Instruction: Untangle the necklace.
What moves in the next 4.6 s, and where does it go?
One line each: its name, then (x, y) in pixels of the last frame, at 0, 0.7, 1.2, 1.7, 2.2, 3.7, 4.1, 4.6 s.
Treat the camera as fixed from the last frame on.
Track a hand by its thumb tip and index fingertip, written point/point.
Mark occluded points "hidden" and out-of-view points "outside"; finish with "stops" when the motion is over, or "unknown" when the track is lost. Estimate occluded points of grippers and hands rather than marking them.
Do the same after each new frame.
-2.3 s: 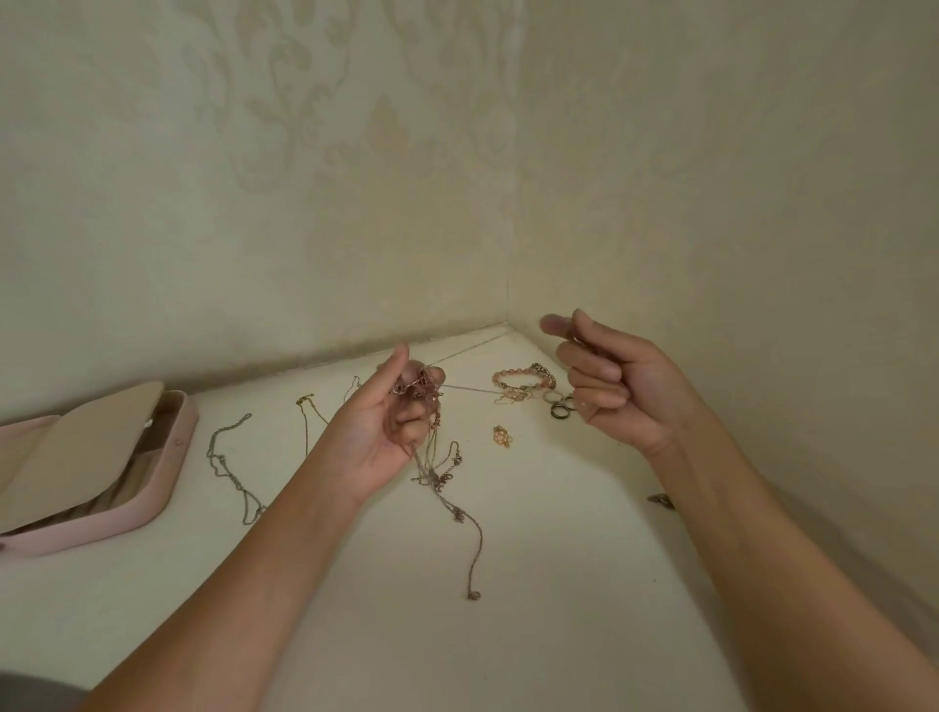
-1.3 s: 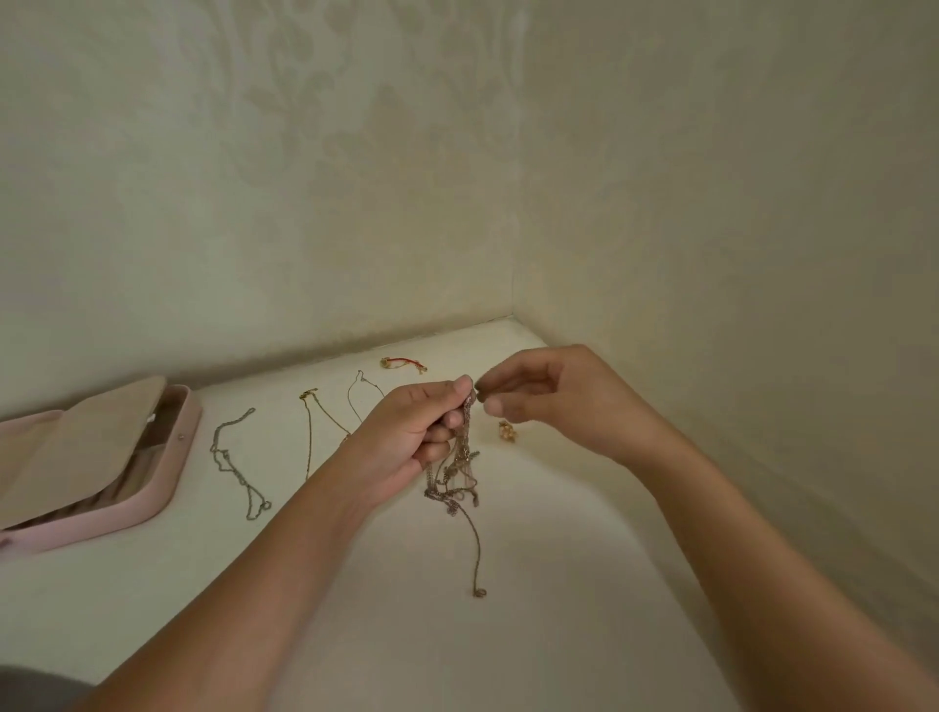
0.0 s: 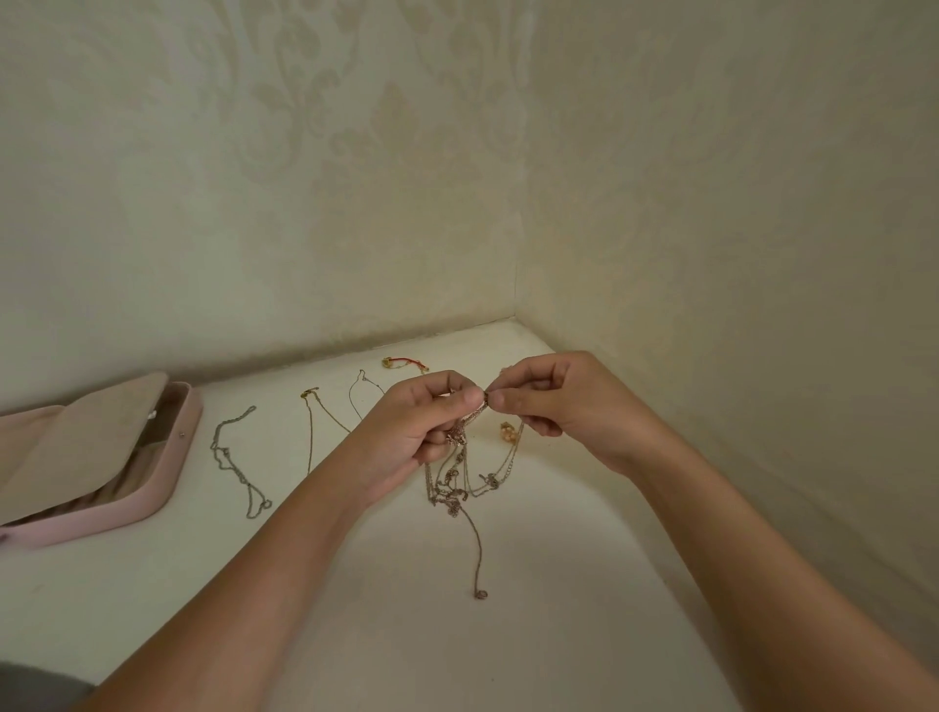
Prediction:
tangled bunch of silver necklaces: (461, 467) (461, 464) (466, 454) (468, 459) (469, 461) (446, 452) (450, 461) (453, 460)
left hand: (483, 396)/(479, 411) (493, 411)/(489, 412) (473, 406)/(469, 407) (467, 427)/(463, 421) (471, 361)/(459, 398) (436, 358)/(447, 378) (446, 364)/(460, 391) (449, 361)/(459, 379)
right hand: (485, 402)/(486, 402) (490, 416)/(496, 413) (487, 390)/(493, 388) (470, 406)/(476, 402) (463, 400)/(450, 364) (498, 375)/(481, 375) (467, 397)/(465, 394) (475, 392)/(471, 395)

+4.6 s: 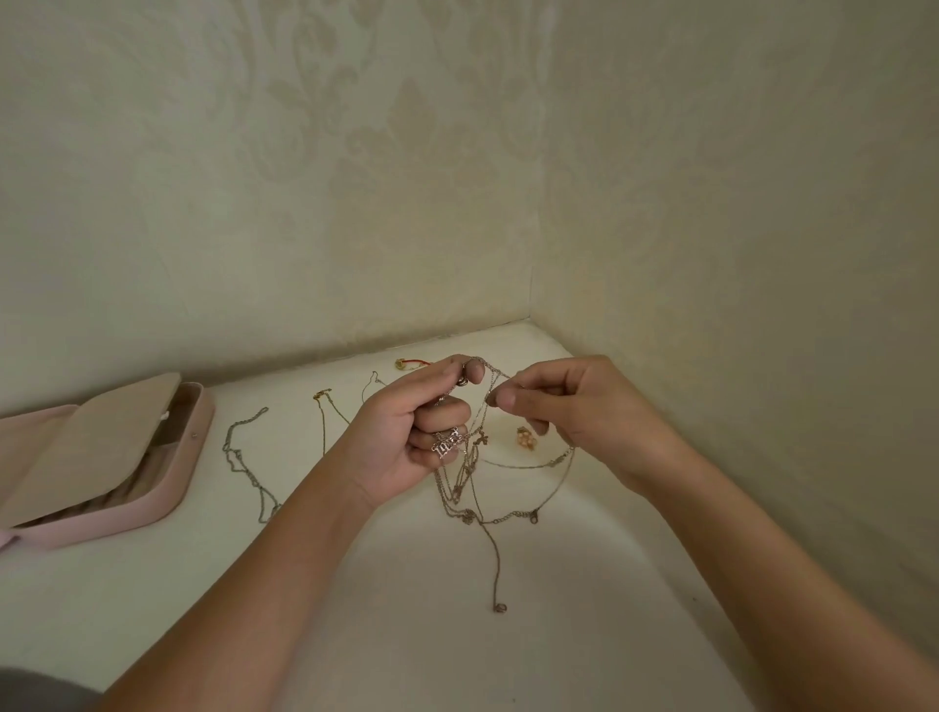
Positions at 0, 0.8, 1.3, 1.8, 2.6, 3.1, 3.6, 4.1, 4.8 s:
tangled bunch of silver necklaces: (472, 467) (479, 461) (471, 469) (479, 469) (488, 463) (464, 490) (462, 485) (476, 494) (480, 495)
left hand: (468, 364)/(479, 383) (465, 368)/(478, 386) (501, 399)/(510, 415) (483, 363)/(446, 411) (464, 360)/(435, 396) (493, 399)/(495, 421) (467, 392)/(475, 402) (499, 391)/(509, 401) (479, 367)/(486, 376)
right hand: (495, 396)/(490, 400) (528, 361)/(526, 367) (523, 355)/(526, 366) (556, 384)/(561, 388) (557, 361)/(557, 376) (554, 384)/(545, 410) (532, 441)/(539, 449) (485, 436)/(481, 419) (510, 408)/(510, 404)

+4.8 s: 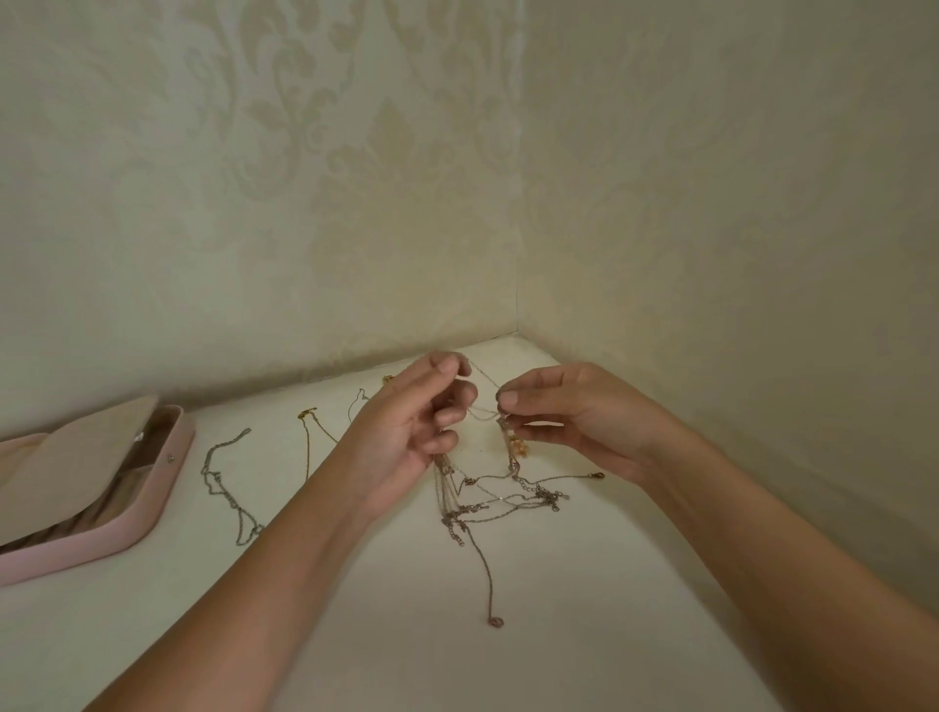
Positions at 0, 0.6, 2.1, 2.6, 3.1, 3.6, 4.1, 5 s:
tangled bunch of silver necklaces: (469, 499) (468, 496) (465, 490) (462, 489) (461, 489) (456, 488) stops
left hand: (462, 364)/(471, 374) (492, 402)/(486, 335) (481, 378)/(439, 297) (475, 384)/(443, 307) (479, 378)/(431, 294) (483, 388)/(431, 285) (481, 388)/(431, 285) (457, 372)/(444, 297)
right hand: (497, 408)/(497, 404) (498, 385)/(496, 387) (500, 383)/(498, 385) (513, 368)/(511, 370) (513, 372)/(508, 372) (512, 365)/(513, 375) (517, 361)/(520, 368) (506, 367)/(510, 372)

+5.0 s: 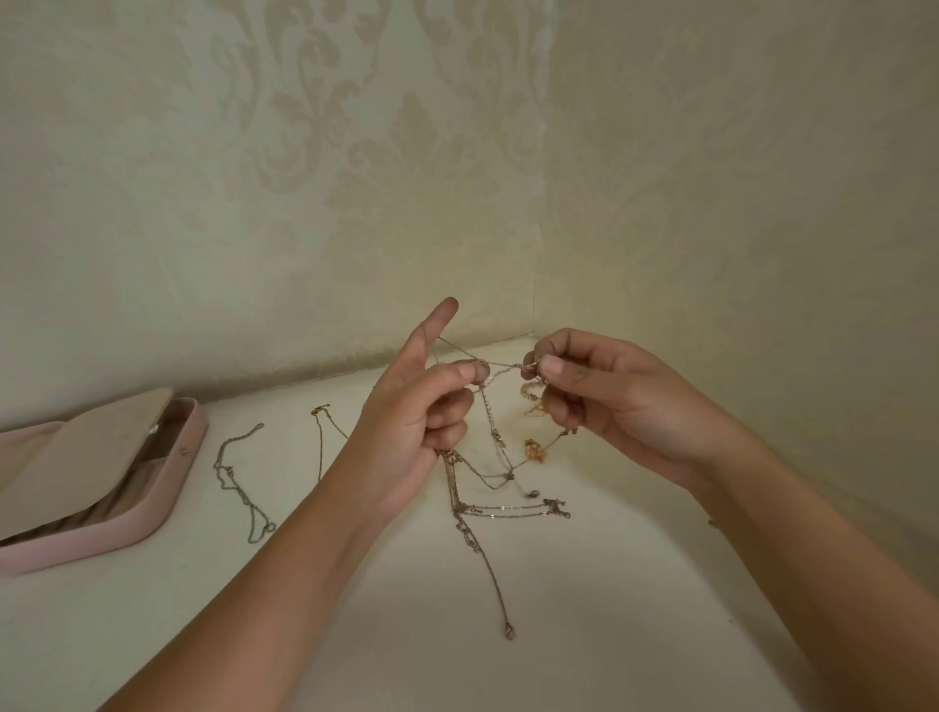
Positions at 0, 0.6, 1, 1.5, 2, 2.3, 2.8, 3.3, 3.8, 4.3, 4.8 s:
tangled bunch of silver necklaces: (472, 492) (472, 493) (467, 487) (441, 489) (432, 497) (421, 492) (421, 492) (413, 489) (398, 481) (436, 503) (456, 478)
thin single chain necklace: hidden hidden hidden hidden (537, 438) (498, 450) (578, 500) (683, 490) (665, 503) (678, 492) (678, 492)
left hand: (479, 374)/(466, 296) (486, 394)/(493, 312) (478, 370)/(466, 342) (448, 342)/(432, 340) (436, 336)/(431, 366) (390, 324)/(393, 354) (454, 360)/(425, 357) (437, 334)/(423, 348) (355, 318)/(352, 355) (511, 410)/(442, 336) (444, 351)/(438, 322)
right hand: (531, 371)/(533, 376) (527, 360)/(533, 374) (515, 381)/(520, 396) (529, 385)/(514, 394) (632, 334)/(601, 335) (632, 328)/(604, 330) (655, 449)/(668, 460) (442, 466)/(443, 480) (595, 414)/(588, 444) (442, 454)/(452, 416) (553, 330)/(553, 374)

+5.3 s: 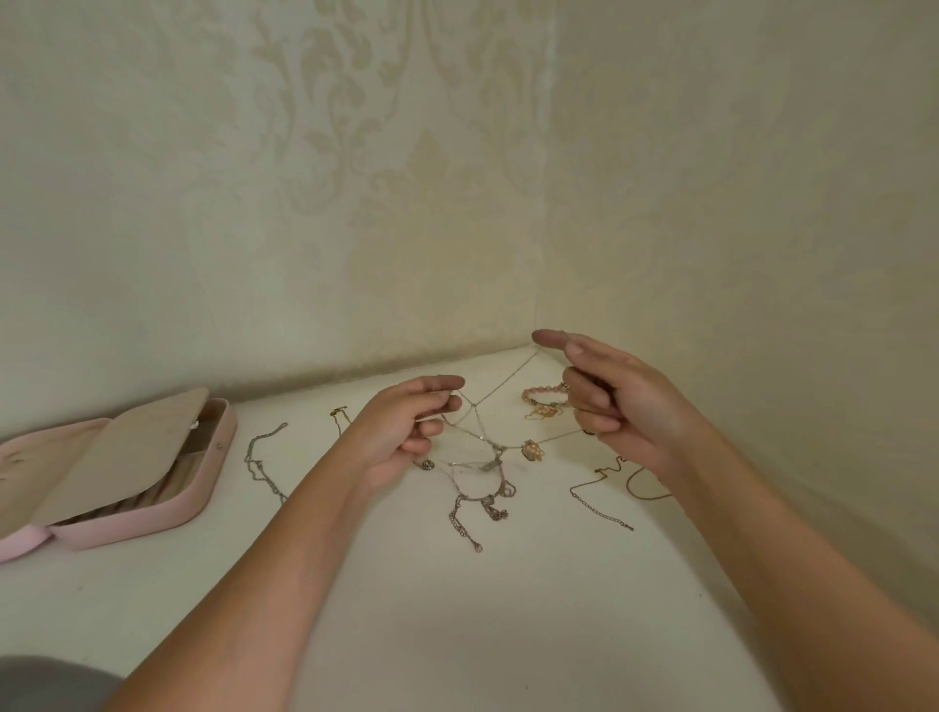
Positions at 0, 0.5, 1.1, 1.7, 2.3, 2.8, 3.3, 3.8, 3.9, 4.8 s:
tangled bunch of silver necklaces: (487, 467) (489, 480) (518, 482) (510, 493) (496, 500) (508, 523) (521, 517) (525, 581) (519, 595) (468, 606)
left hand: (446, 402)/(466, 387) (464, 432)/(452, 411) (511, 523)/(507, 459) (499, 556)/(513, 512) (496, 582)/(514, 534) (486, 610)/(505, 546) (481, 595)/(452, 581) (436, 556)/(405, 598) (436, 575)/(391, 630) (467, 655)/(446, 548)
right hand: (566, 348)/(533, 338) (581, 359)/(551, 337) (590, 388)/(572, 384) (548, 516)/(553, 492) (514, 514)/(515, 495) (531, 517)/(533, 515) (612, 480)/(605, 475) (638, 595)/(621, 603) (630, 617)/(615, 629) (572, 529)/(551, 527)

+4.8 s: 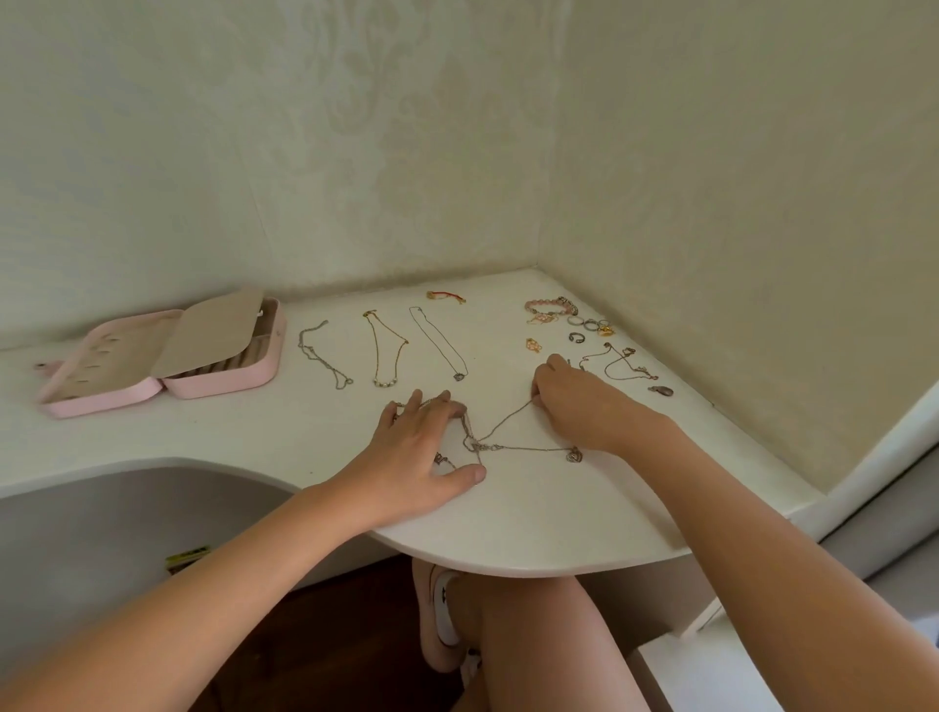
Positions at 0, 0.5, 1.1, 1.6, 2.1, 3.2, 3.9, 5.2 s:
tangled bunch of silver necklaces: (481, 443) (475, 441) (522, 386) (538, 389) (512, 389) (532, 382) (530, 384) (499, 388)
left hand: (482, 463)/(466, 403) (485, 459)/(458, 377) (477, 441)/(465, 386) (458, 420)/(448, 425) (455, 333)/(448, 362) (451, 387)/(450, 389) (350, 431)/(358, 443) (482, 380)/(476, 384)
right hand: (561, 395)/(544, 397) (495, 420)/(503, 423) (572, 360)/(577, 364) (584, 354)/(579, 356) (484, 353)/(486, 360) (600, 238)/(570, 216) (605, 276)/(588, 260) (511, 356)/(504, 348)

